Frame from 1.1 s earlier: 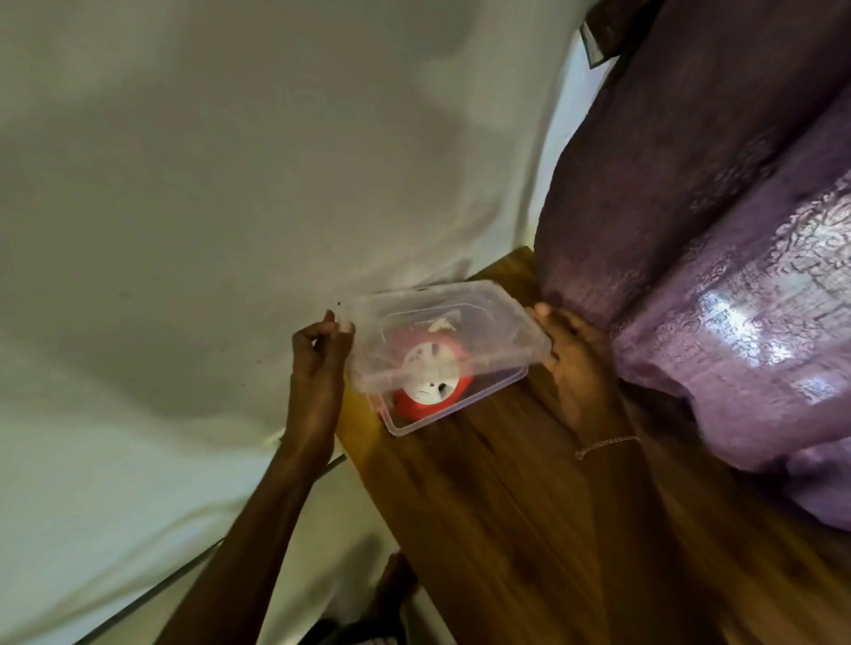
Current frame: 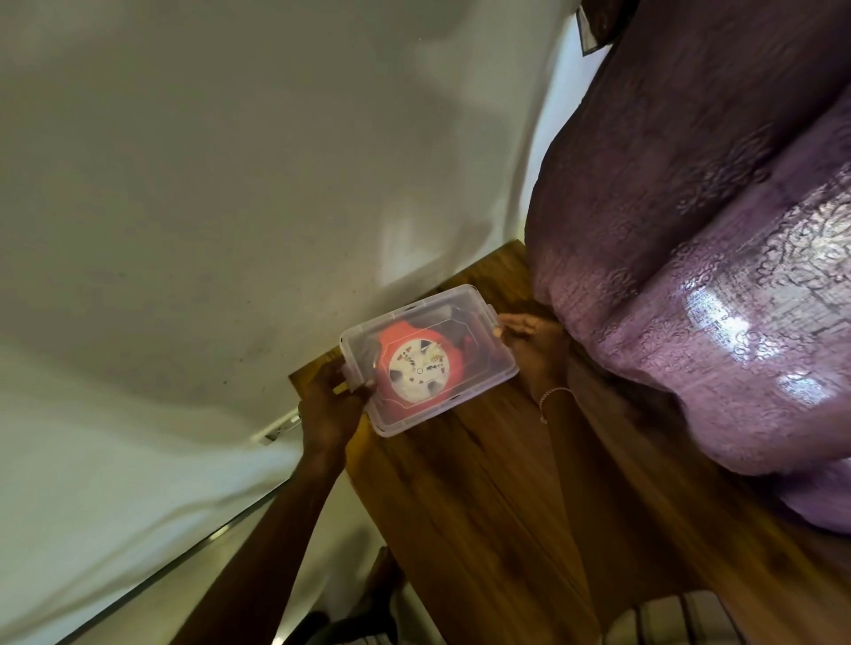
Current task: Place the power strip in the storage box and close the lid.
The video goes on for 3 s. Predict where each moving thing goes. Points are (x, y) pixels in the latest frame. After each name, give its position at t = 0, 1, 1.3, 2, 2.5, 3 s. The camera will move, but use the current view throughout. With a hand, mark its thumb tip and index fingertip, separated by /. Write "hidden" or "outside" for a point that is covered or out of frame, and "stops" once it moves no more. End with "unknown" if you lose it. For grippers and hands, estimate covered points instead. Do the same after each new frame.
clear plastic box lid: (428, 359) (427, 359) (424, 357) (424, 357) (421, 353) (420, 343)
left hand: (379, 379)/(349, 355) (373, 383)/(374, 380) (374, 379)/(348, 376) (378, 382)/(352, 376) (379, 380)/(362, 373) (406, 387)/(367, 343)
right hand: (499, 334)/(502, 320) (489, 332)/(493, 316) (488, 325)/(488, 314) (492, 320)/(496, 313) (492, 312)/(494, 315) (454, 337)/(474, 303)

